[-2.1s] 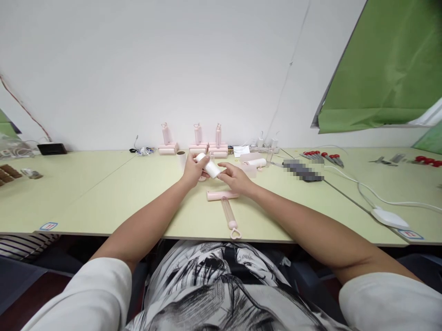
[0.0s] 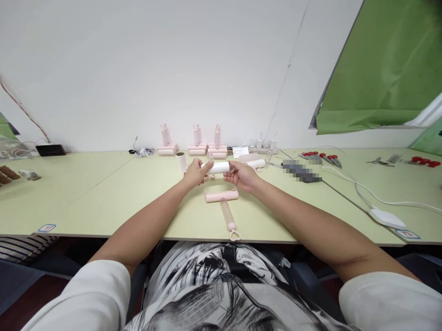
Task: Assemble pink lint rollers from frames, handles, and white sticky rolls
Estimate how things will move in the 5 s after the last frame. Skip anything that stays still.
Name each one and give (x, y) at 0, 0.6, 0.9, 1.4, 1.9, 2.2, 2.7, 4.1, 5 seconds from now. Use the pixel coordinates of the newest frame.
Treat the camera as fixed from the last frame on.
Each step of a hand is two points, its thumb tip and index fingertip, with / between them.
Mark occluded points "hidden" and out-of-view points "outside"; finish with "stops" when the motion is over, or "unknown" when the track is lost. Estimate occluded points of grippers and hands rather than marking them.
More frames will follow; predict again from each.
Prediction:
white sticky roll: (217, 167) (218, 168) (222, 170) (220, 166) (214, 156) (215, 156) (216, 158) stops
left hand: (213, 161)/(202, 165) (214, 160)/(208, 171) (225, 181)/(217, 179) (225, 179)/(219, 175) (222, 167)/(213, 163) (226, 167)/(218, 166) (227, 170)/(221, 165) (223, 169)/(216, 165) (224, 171)/(217, 167)
right hand: (228, 164)/(228, 163) (226, 165)/(227, 162) (233, 162)/(232, 160) (232, 154)/(232, 159) (218, 170)/(219, 172) (218, 175)/(219, 174) (218, 173)/(222, 175) (236, 186)/(240, 183) (237, 193)/(236, 190)

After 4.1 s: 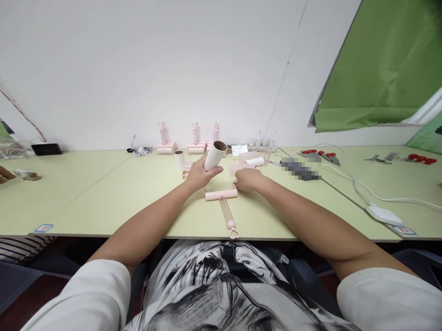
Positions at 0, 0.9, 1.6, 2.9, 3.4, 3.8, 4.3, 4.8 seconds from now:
white sticky roll: (215, 156) (217, 158) (218, 159) (219, 161) (221, 164) (223, 163) (250, 147) (261, 156)
left hand: (222, 168)/(215, 164) (222, 170)/(215, 166) (222, 171)/(215, 166) (222, 172)/(216, 165) (225, 175)/(219, 167) (225, 177)/(220, 173) (220, 171)/(215, 170) (226, 194)/(219, 194)
right hand: (234, 184)/(238, 181) (236, 191)/(235, 189) (233, 190)/(233, 185) (231, 184)/(231, 179) (221, 174)/(223, 165) (226, 165)/(228, 151) (249, 143)/(256, 132) (258, 150)/(263, 145)

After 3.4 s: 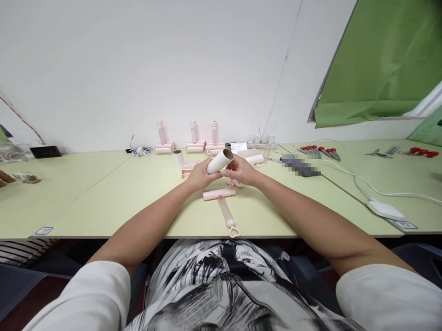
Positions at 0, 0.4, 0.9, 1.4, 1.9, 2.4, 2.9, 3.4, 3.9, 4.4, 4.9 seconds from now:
white sticky roll: (220, 162) (222, 162) (249, 144) (260, 153) (232, 154) (226, 166) (227, 161) stops
pink roller frame: (219, 194) (219, 194) (219, 194) (220, 193) (219, 193) (219, 193) (215, 187) (208, 164) (210, 168) (214, 167) (215, 168)
translucent roller handle: (225, 210) (225, 210) (225, 210) (225, 210) (225, 210) (225, 210) (228, 203) (220, 170) (221, 170) stops
pink heart-shaped handle loop: (233, 230) (233, 230) (233, 230) (233, 230) (233, 230) (233, 230) (238, 220) hidden hidden hidden hidden
left hand: (225, 173)/(219, 166) (225, 175)/(219, 172) (220, 169)/(215, 168) (226, 192)/(219, 192) (225, 193)/(218, 194) (225, 193)/(215, 194) (223, 186)/(214, 190) (215, 161)/(207, 167) (216, 164)/(217, 166) (218, 168)/(221, 165) (219, 167)/(222, 165)
right hand: (221, 172)/(222, 163) (225, 163)/(227, 149) (248, 140)/(255, 129) (258, 148)/(262, 142) (235, 156)/(238, 143) (225, 165)/(225, 154) (228, 160)/(228, 151) (220, 170)/(222, 170) (221, 178)/(226, 177) stops

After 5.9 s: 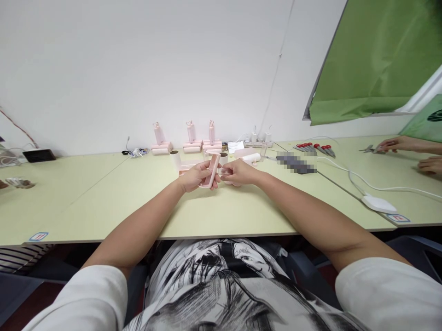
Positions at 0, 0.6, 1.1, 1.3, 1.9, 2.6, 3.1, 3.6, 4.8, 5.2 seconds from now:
pink roller frame: (212, 170) (213, 168) (214, 168) (213, 168) (215, 170) (218, 170) (219, 171) (222, 171) (223, 169) (216, 161)
translucent roller handle: (221, 172) (222, 171) (223, 171) (222, 170) (225, 171) hidden hidden hidden hidden (230, 162)
left hand: (216, 169)/(220, 167) (218, 166)/(217, 166) (218, 165)/(219, 165) (217, 166)/(219, 164) (218, 169)/(221, 167) (220, 172)/(222, 172) (221, 171)/(218, 175) (224, 172)/(225, 171) (227, 170)/(225, 171) (221, 163)/(220, 165)
right hand: (223, 178)/(230, 177) (223, 176)/(231, 175) (223, 176)/(233, 174) (222, 176)/(231, 174) (223, 176)/(231, 176) (222, 177)/(227, 178) (222, 176)/(228, 177) (223, 174)/(225, 177) (223, 173)/(225, 175) (228, 163)/(236, 167)

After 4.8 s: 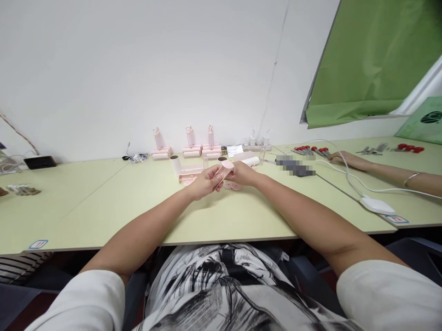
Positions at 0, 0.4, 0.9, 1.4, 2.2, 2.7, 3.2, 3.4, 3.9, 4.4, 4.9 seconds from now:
pink roller frame: (222, 173) (216, 165) (220, 181) (230, 174) (231, 180) stops
translucent roller handle: hidden (230, 166) (233, 163) (235, 165) (230, 172) (226, 177) (228, 169) (219, 177) (218, 179) (207, 170) (216, 187)
pink heart-shaped handle loop: hidden hidden hidden hidden hidden hidden hidden hidden hidden (245, 154) (259, 174)
left hand: (226, 175)/(225, 176) (221, 168)/(220, 169) (218, 181)/(216, 182) (216, 182)/(214, 171) (228, 195)/(229, 188) (221, 179)/(221, 171) (213, 175)/(210, 172) (217, 179)/(216, 178) (221, 182)/(217, 181) (211, 173)/(212, 167) (217, 171)/(212, 177)
right hand: (223, 177)/(225, 179) (228, 167)/(236, 171) (225, 169)/(226, 170) (235, 175)/(244, 173) (238, 187)/(239, 184) (226, 183)/(232, 180) (221, 167)/(231, 173) (214, 173)/(225, 181) (215, 177)/(228, 181) (233, 156)/(247, 157) (259, 178)/(261, 172)

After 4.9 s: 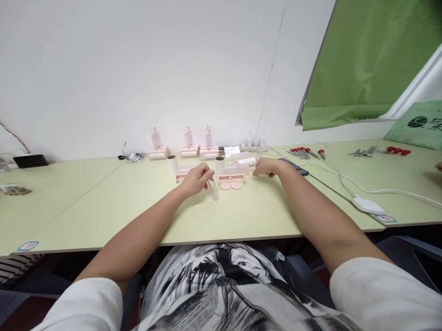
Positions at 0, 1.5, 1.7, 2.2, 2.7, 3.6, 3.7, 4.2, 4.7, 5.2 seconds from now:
white sticky roll: (220, 166) (220, 166) (220, 166) (220, 166) (220, 166) (220, 166) (219, 166) (218, 155) (206, 160) (210, 164)
left hand: (214, 171)/(209, 177) (220, 183)/(217, 189) (221, 185)/(218, 190) (220, 187)/(218, 191) (220, 187)/(219, 191) (220, 187)/(218, 193) (220, 188)/(218, 193) (221, 183)/(220, 182) (212, 168)/(208, 162) (215, 172)/(209, 166)
right hand: (255, 179)/(257, 173) (252, 166)/(259, 167) (251, 167)/(259, 168) (253, 163)/(259, 164) (253, 159)/(259, 158) (221, 174)/(215, 166) (220, 175)/(215, 169) (226, 159)/(219, 158) (214, 179)/(214, 181) (221, 187)/(224, 189)

